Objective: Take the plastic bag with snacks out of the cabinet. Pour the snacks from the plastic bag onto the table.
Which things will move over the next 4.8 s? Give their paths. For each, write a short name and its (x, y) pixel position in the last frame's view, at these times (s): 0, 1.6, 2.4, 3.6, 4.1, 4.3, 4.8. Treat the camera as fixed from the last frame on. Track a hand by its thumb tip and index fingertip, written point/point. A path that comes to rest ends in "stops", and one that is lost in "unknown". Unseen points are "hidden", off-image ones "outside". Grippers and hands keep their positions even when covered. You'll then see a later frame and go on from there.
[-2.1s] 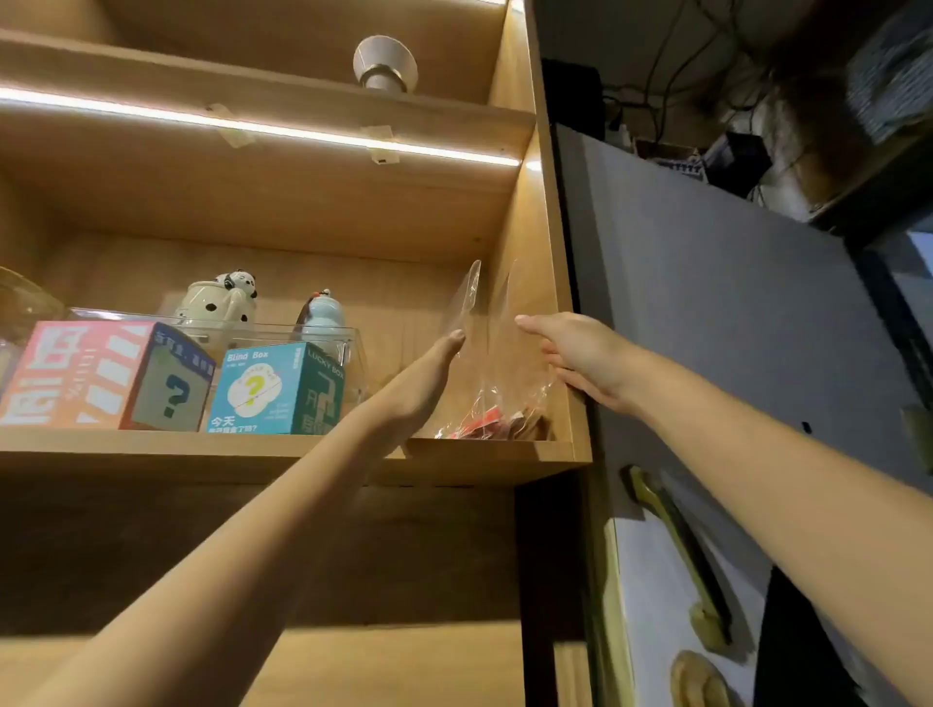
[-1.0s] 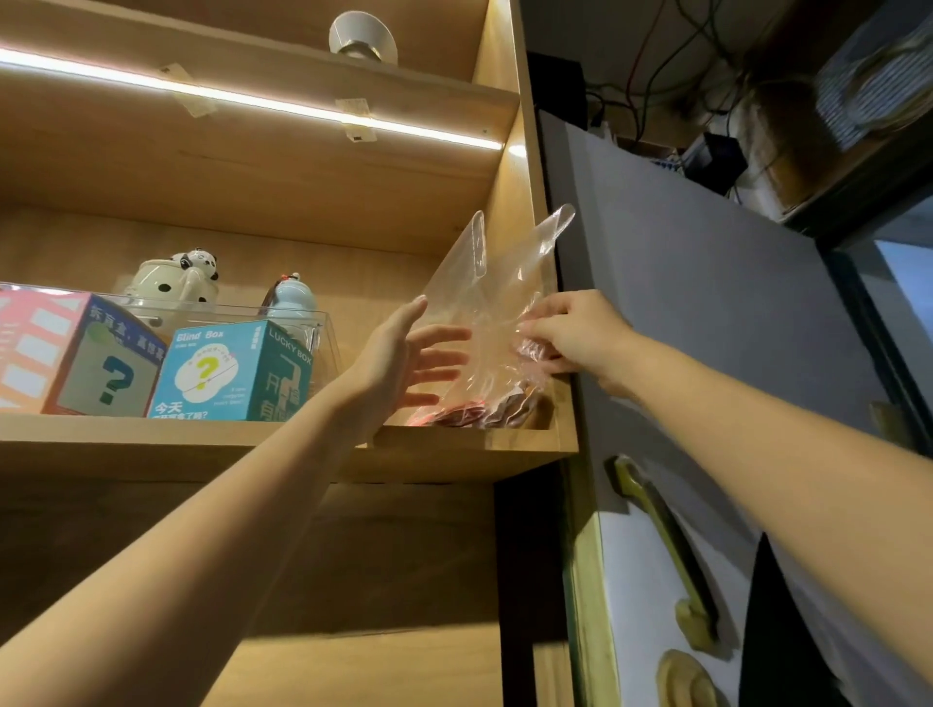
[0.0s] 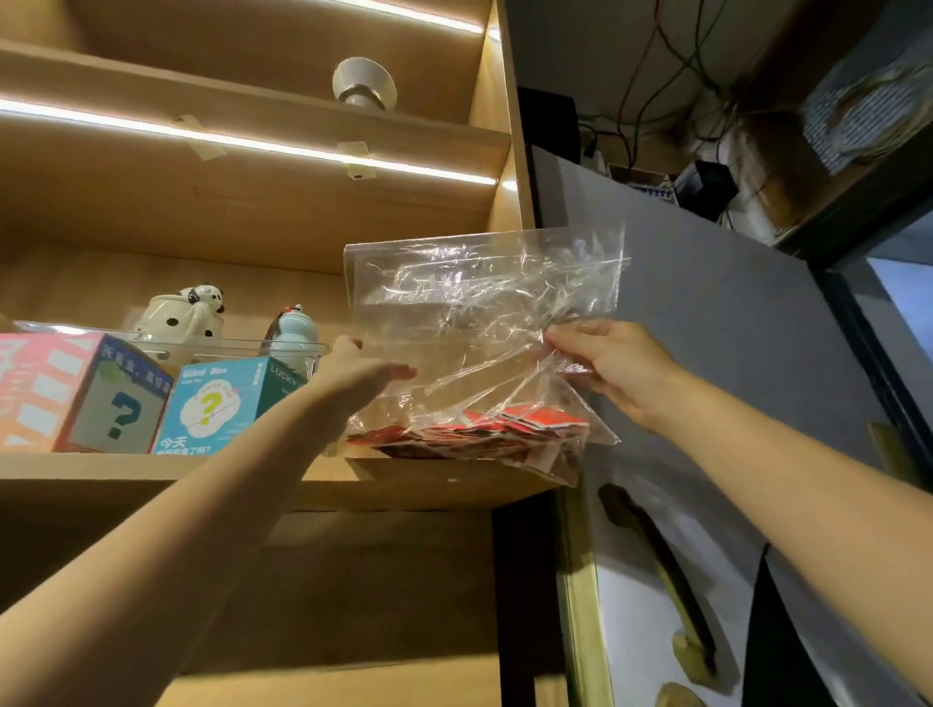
clear plastic bag for red packets: (481, 335) (586, 467) hidden hidden hidden hidden hidden
clear plastic bag for brown packets: (503, 357) (598, 506) hidden hidden hidden hidden hidden
bunch of red snack packets: (488, 427) (601, 677) hidden hidden hidden hidden hidden
bunch of brown snack packets: (532, 456) outside hidden hidden hidden hidden hidden
left hand: (419, 370)/(370, 348) (395, 498)/(394, 487) unknown
right hand: (543, 333)/(540, 334) (692, 456)/(679, 464) unknown

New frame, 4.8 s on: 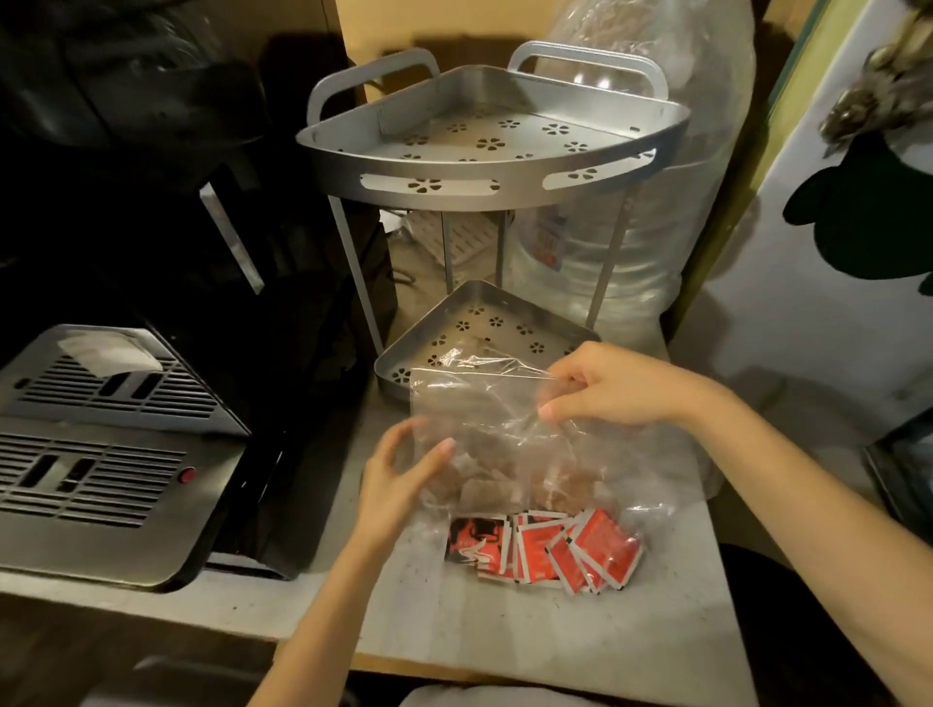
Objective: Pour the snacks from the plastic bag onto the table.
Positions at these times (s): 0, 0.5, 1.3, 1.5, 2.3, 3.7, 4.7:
clear plastic bag for red packets: (532, 466) (521, 430) (551, 513) (552, 531) (571, 534) stops
clear plastic bag for brown packets: (525, 445) (538, 415) (561, 503) (559, 528) (577, 553) stops
bunch of red snack packets: (542, 550) (478, 492) (459, 514) (473, 532) (495, 550) stops
bunch of brown snack packets: (510, 485) (506, 437) (491, 412) (485, 431) hidden hidden hidden
left hand: (461, 444)/(438, 417) (418, 460)/(419, 460) (486, 485)/(468, 462) (488, 505)/(463, 476) (559, 441)/(538, 388) (552, 464)/(531, 412) (548, 458)/(540, 417)
right hand: (533, 413)/(550, 415) (534, 376)/(520, 367) (614, 482)/(621, 485) (615, 496)/(627, 504) (584, 435)/(583, 383) (543, 421)/(539, 419) (676, 399)/(670, 399)

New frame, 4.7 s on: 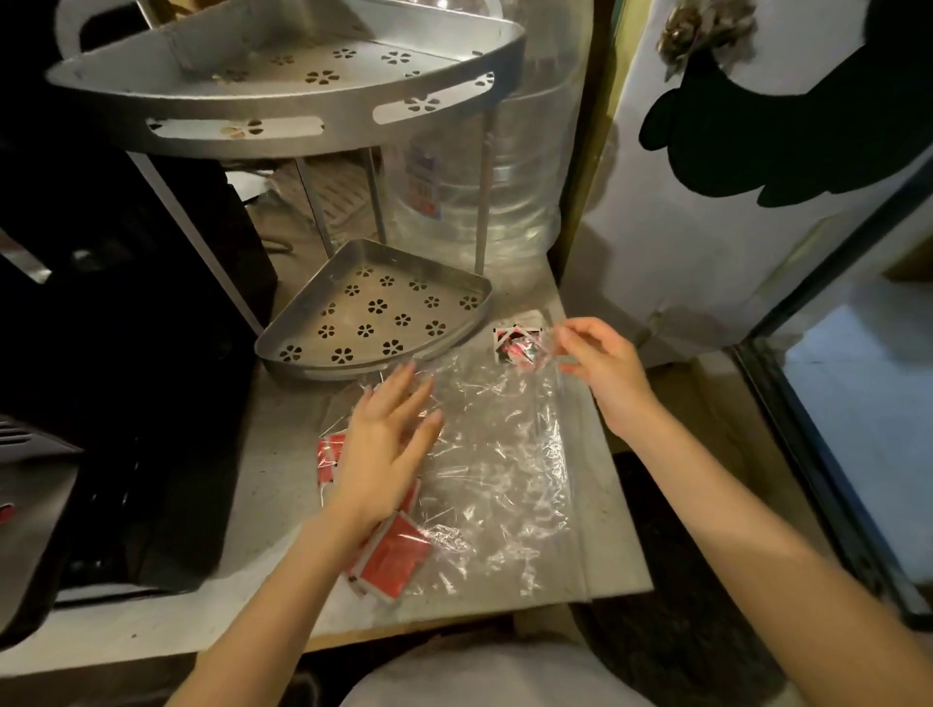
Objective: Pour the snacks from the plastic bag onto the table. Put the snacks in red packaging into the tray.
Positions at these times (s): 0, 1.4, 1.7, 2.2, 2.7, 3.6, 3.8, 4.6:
clear plastic bag for red packets: (466, 474) (499, 450) (517, 448) (475, 448) (475, 448) (475, 470) (473, 479) (474, 503)
bunch of red snack packets: (372, 525) (372, 525) (372, 525) (372, 525) (372, 525) (369, 487) (359, 443) (411, 425)
left hand: (440, 409)/(433, 370) (507, 532)/(498, 457) (489, 533)/(490, 461) (509, 533)/(509, 460) (522, 552)/(503, 470) (353, 520)/(360, 545) (312, 454)/(313, 470) (351, 396)/(356, 428)
right hand: (558, 330)/(552, 331) (602, 414)/(598, 416) (639, 437)/(626, 426) (589, 373)/(614, 300) (391, 399)/(383, 337) (408, 379)/(426, 384) (447, 364)/(455, 370) (516, 382)/(526, 401)

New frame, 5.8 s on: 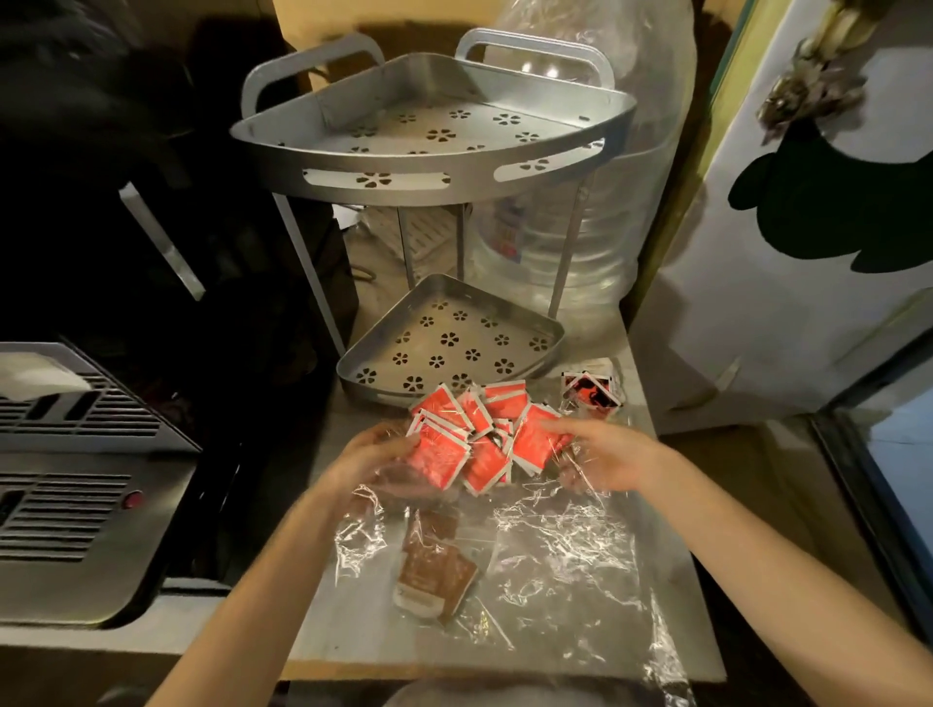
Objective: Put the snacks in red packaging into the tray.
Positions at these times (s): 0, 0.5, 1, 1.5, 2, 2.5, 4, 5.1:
clear plastic bag for red packets: (518, 532) (510, 505) (480, 336) (462, 339) (455, 336) (449, 326) (455, 318) (450, 293)
bunch of red snack packets: (481, 434) (474, 417) (464, 289) (457, 348) (453, 343) (446, 319) (464, 343) (461, 311)
left hand: (432, 433)/(417, 427) (449, 421)/(447, 414) (443, 316)/(443, 249) (440, 346)/(429, 297) (419, 354)/(422, 318) (429, 321)/(419, 302) (396, 325)/(380, 304) (368, 302)/(364, 290)
right hand: (531, 436)/(529, 438) (500, 444)/(504, 408) (528, 297)/(520, 249) (496, 352)/(500, 297) (489, 342)/(476, 319) (487, 327)/(488, 302) (525, 304)/(527, 290) (543, 316)/(540, 305)

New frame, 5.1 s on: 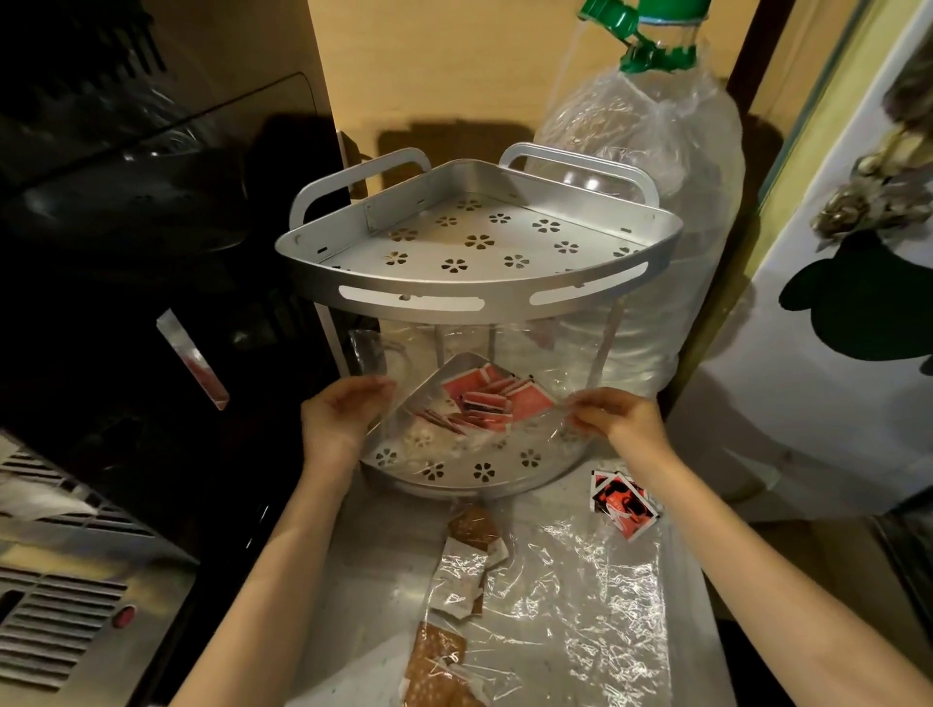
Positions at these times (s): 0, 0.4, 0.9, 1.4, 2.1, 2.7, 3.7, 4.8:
clear plastic bag for red packets: (478, 386) (479, 386) (485, 421) (478, 398) (468, 398) (463, 390) (506, 445) (529, 588)
bunch of red snack packets: (488, 399) (493, 424) (496, 440) (473, 433) (466, 443) stops
left hand: (393, 393)/(390, 380) (388, 381)/(385, 373) (432, 449)/(420, 417) (396, 402)/(396, 392) (393, 417)/(384, 400) (398, 420)/(394, 404) (371, 359)/(374, 337) (459, 655)/(466, 608)
right hand: (574, 414)/(571, 404) (574, 390)/(574, 380) (572, 420)/(575, 406) (579, 389)/(572, 379) (559, 416)/(559, 398) (536, 392)/(536, 380) (657, 364)/(644, 377) (557, 484)/(559, 446)

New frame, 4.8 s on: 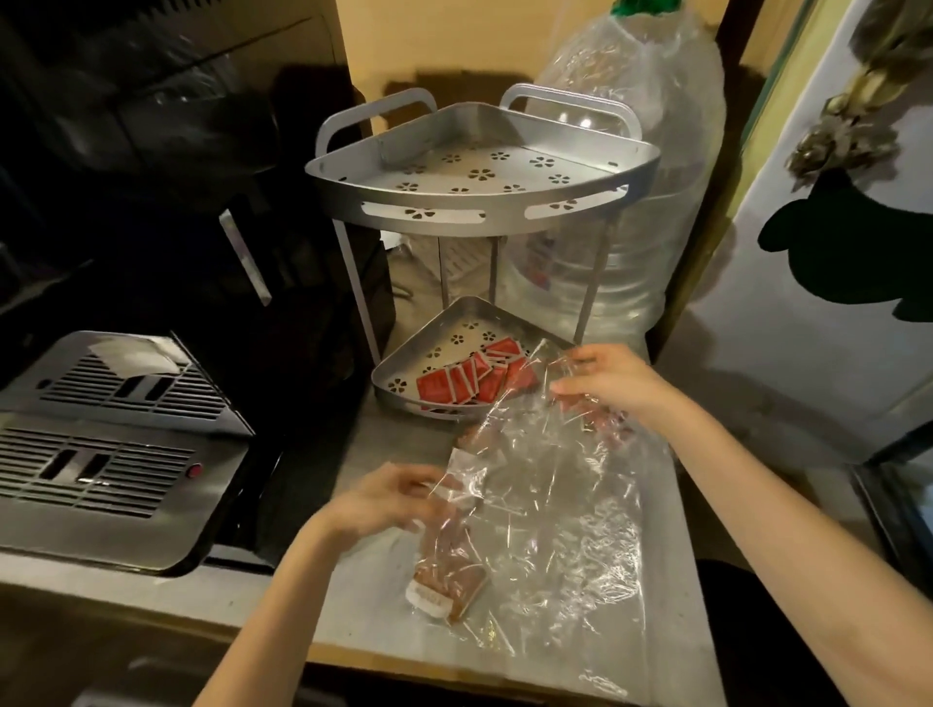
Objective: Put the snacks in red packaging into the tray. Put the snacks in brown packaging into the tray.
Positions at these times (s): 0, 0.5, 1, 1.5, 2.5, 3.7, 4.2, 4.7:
clear plastic bag for red packets: (525, 481) (420, 463) (374, 507) (392, 520) stops
clear plastic bag for brown packets: (539, 547) (539, 547) (539, 547) (539, 547) (539, 547) (594, 418) (565, 457) (527, 526)
bunch of brown snack packets: (452, 532) (452, 532) (452, 532) (452, 532) (452, 532) hidden (465, 467) (442, 507)
left hand: (465, 515)/(471, 487) (416, 500)/(382, 426) (419, 493)/(396, 448) (410, 497)/(394, 456) (608, 543)/(574, 479) (526, 425)/(533, 429) (469, 446)/(469, 435) (446, 492)/(433, 465)
right hand: (550, 391)/(553, 364) (427, 392)/(424, 373) (395, 396)/(384, 371) (493, 430)/(481, 419) (609, 509)/(652, 493) (569, 340)/(567, 333) (628, 380)/(619, 373) (599, 482)/(592, 475)

